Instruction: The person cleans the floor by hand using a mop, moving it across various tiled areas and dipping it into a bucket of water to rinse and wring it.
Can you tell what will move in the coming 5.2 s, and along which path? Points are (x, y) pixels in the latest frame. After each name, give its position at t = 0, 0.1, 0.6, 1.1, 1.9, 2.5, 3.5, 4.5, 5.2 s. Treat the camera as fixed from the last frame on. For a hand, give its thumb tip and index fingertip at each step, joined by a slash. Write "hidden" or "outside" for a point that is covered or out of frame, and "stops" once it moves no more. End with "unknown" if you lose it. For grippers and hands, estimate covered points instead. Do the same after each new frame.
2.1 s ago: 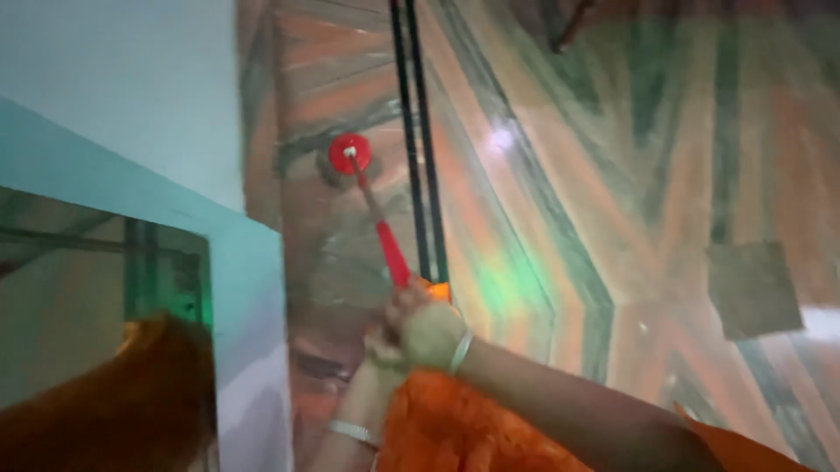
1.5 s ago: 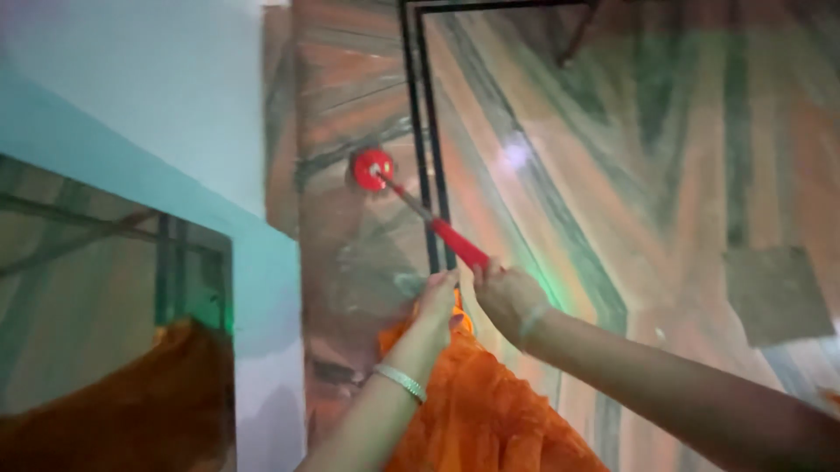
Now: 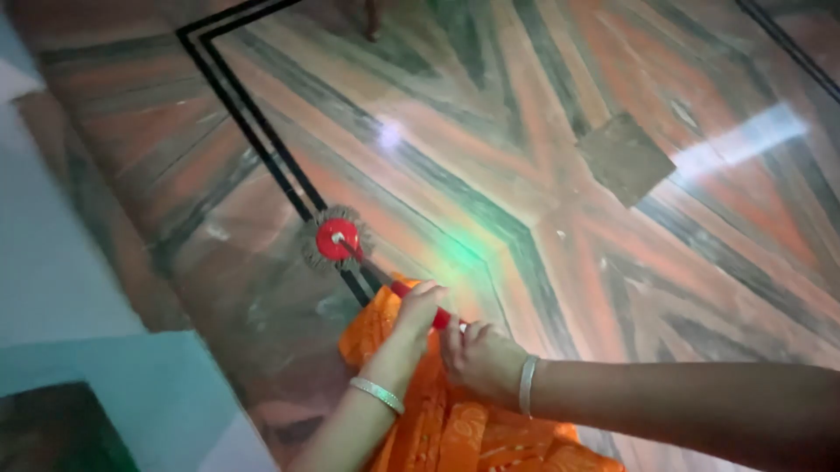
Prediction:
red-handled spin mop: (374, 270) (361, 249) (305, 178) (405, 290) (399, 271) (436, 405) (382, 460) outside (515, 423)
left hand: (445, 288)/(448, 286) (427, 281)/(428, 274) (373, 275)/(378, 273) (483, 302)/(484, 307) (451, 302)/(455, 301) (499, 377)/(501, 377) (442, 414)/(443, 405) outside (577, 376)/(540, 395)
right hand: (470, 365)/(457, 327) (452, 332)/(442, 303) (368, 233)/(368, 225) (521, 394)/(495, 360) (505, 303)/(484, 286) (569, 466)/(556, 446) outside/(495, 469) outside (639, 447)/(604, 433)

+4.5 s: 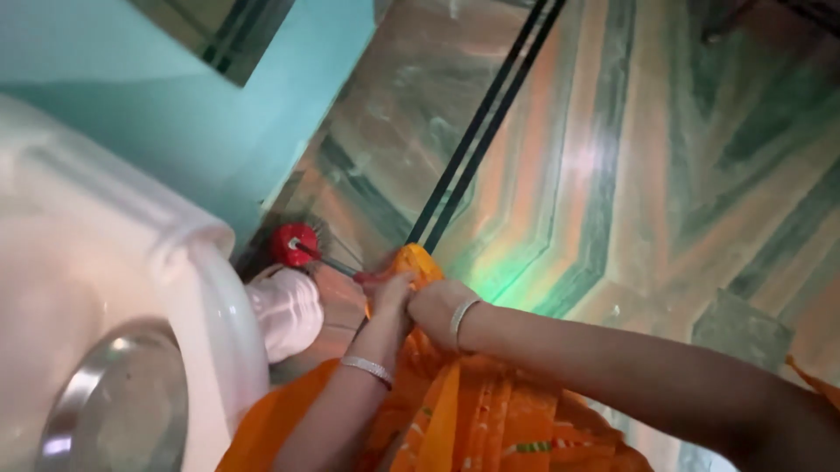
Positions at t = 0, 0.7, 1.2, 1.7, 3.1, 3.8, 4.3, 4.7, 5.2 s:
red-handled spin mop: (339, 266) (474, 245) (450, 271) (423, 307) (585, 215) (536, 175) (612, 135) (620, 194) (716, 79)
left hand: (411, 265)/(388, 266) (538, 294)/(493, 286) (492, 307)/(467, 295) (497, 316)/(460, 319) (600, 279)/(574, 276) (518, 231)/(514, 241) (601, 197)/(598, 211) (626, 279)/(619, 279) (724, 142)/(702, 149)
right hand: (434, 327)/(430, 318) (525, 341)/(512, 318) (516, 390)/(500, 330) (540, 380)/(514, 353) (633, 332)/(636, 294) (503, 260)/(524, 252) (584, 236)/(588, 232) (591, 293)/(601, 290) (684, 149)/(702, 134)

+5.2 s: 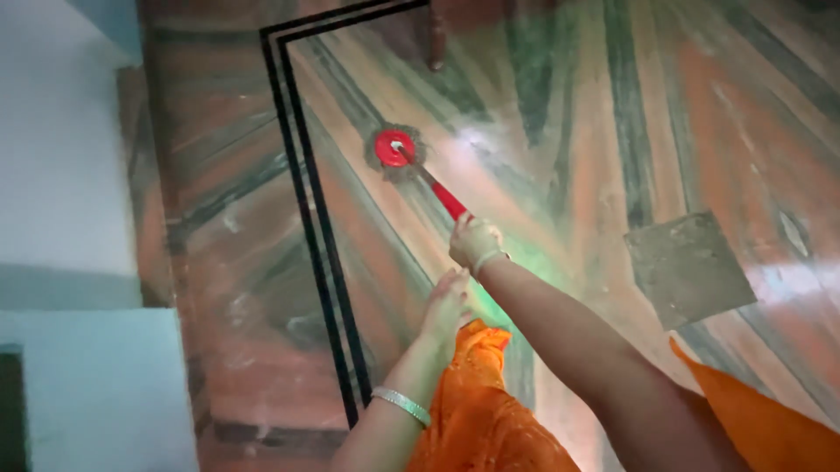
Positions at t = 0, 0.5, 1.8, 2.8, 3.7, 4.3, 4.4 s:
red-handled spin mop: (429, 181) (507, 323) (543, 213) (588, 94) (631, 299) (693, 208) (701, 245)
left hand: (462, 275)/(461, 270) (566, 390)/(568, 402) (571, 281)/(580, 289) (615, 167)/(604, 177) (666, 410)/(661, 412) (706, 293)/(691, 295) (707, 327)/(693, 328)
right hand: (461, 250)/(463, 224) (534, 452)/(536, 443) (580, 313)/(578, 299) (604, 159)/(605, 147) (666, 382)/(663, 360) (693, 291)/(691, 280) (704, 339)/(705, 320)

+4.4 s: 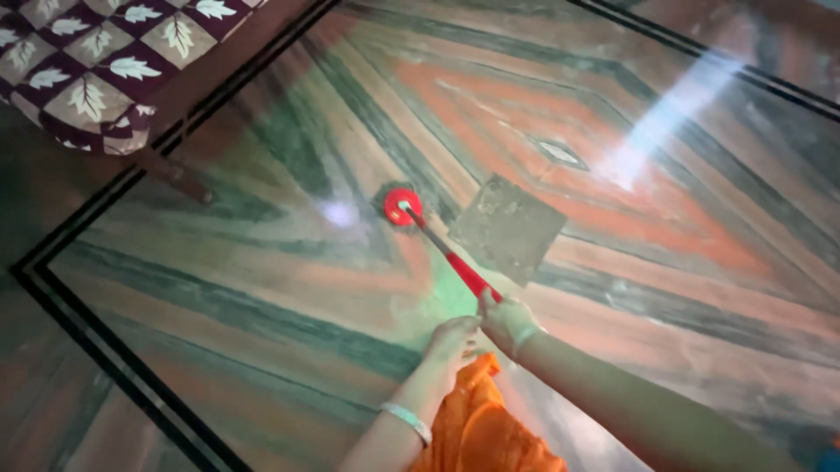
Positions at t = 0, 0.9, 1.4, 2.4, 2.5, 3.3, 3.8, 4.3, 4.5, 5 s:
red-handled spin mop: (444, 249) (490, 305) outside (470, 433) outside (387, 463) (531, 458) (484, 365) (424, 299) (603, 416)
left hand: (475, 320)/(477, 321) (498, 446)/(498, 441) outside outside outside outside (593, 466)/(594, 463) (565, 426)/(564, 421) (550, 425)/(549, 416) (636, 457)/(632, 449)
right hand: (492, 321)/(487, 303) (522, 381)/(514, 370) outside outside/(546, 461) outside outside/(452, 470) outside (590, 431)/(577, 418) (474, 320)/(480, 312) outside/(697, 460)

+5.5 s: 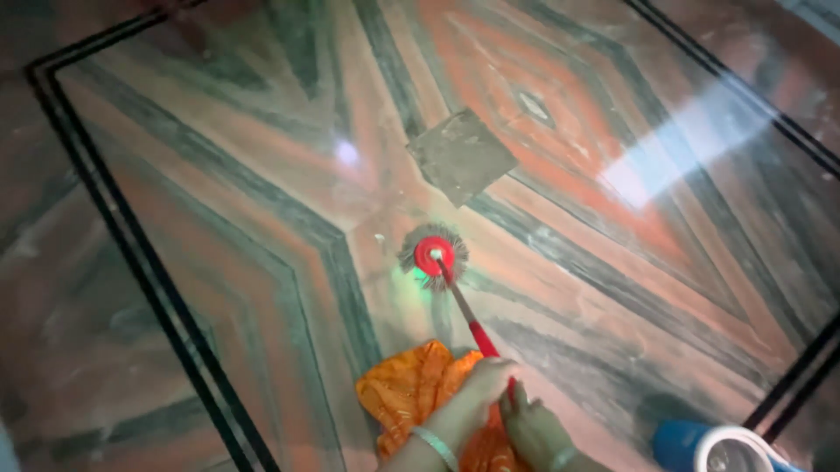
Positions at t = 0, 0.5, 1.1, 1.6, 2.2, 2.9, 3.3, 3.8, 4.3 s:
red-handled spin mop: (469, 315) (451, 219) (468, 432) (356, 376) outside (304, 471) outside outside outside
left hand: (520, 364)/(524, 370) (477, 371)/(476, 368) (521, 434)/(523, 437) (459, 461)/(463, 470) (471, 466)/(480, 471) outside outside outside outside
right hand: (520, 417)/(510, 386) (490, 273)/(485, 257) outside (436, 396)/(415, 379) outside (416, 441)/(388, 443) (460, 452)/(427, 455) outside outside

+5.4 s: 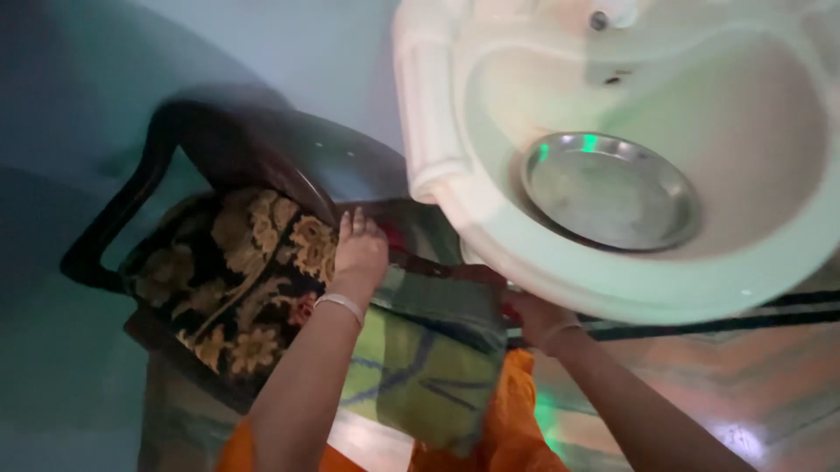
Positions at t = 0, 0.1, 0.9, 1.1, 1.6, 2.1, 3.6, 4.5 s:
red-handled spin mop: (509, 309) (507, 306) (380, 205) (367, 202) (481, 341) (454, 334) (481, 389) (436, 286)
dark plastic chair with floral cushion and green towel: (282, 288) (280, 289) (279, 297) (281, 305) (325, 399) outside outside outside
left hand: (380, 243)/(375, 225) (374, 237)/(368, 215) (362, 242)/(344, 230) (368, 271)/(355, 267) outside outside outside (503, 353)/(476, 338)
right hand: (520, 318)/(507, 310) (513, 312)/(499, 300) (401, 244)/(395, 244) (393, 232)/(390, 236) (507, 373)/(493, 359) (489, 364)/(483, 356) (528, 444)/(522, 427) (460, 319)/(460, 326)

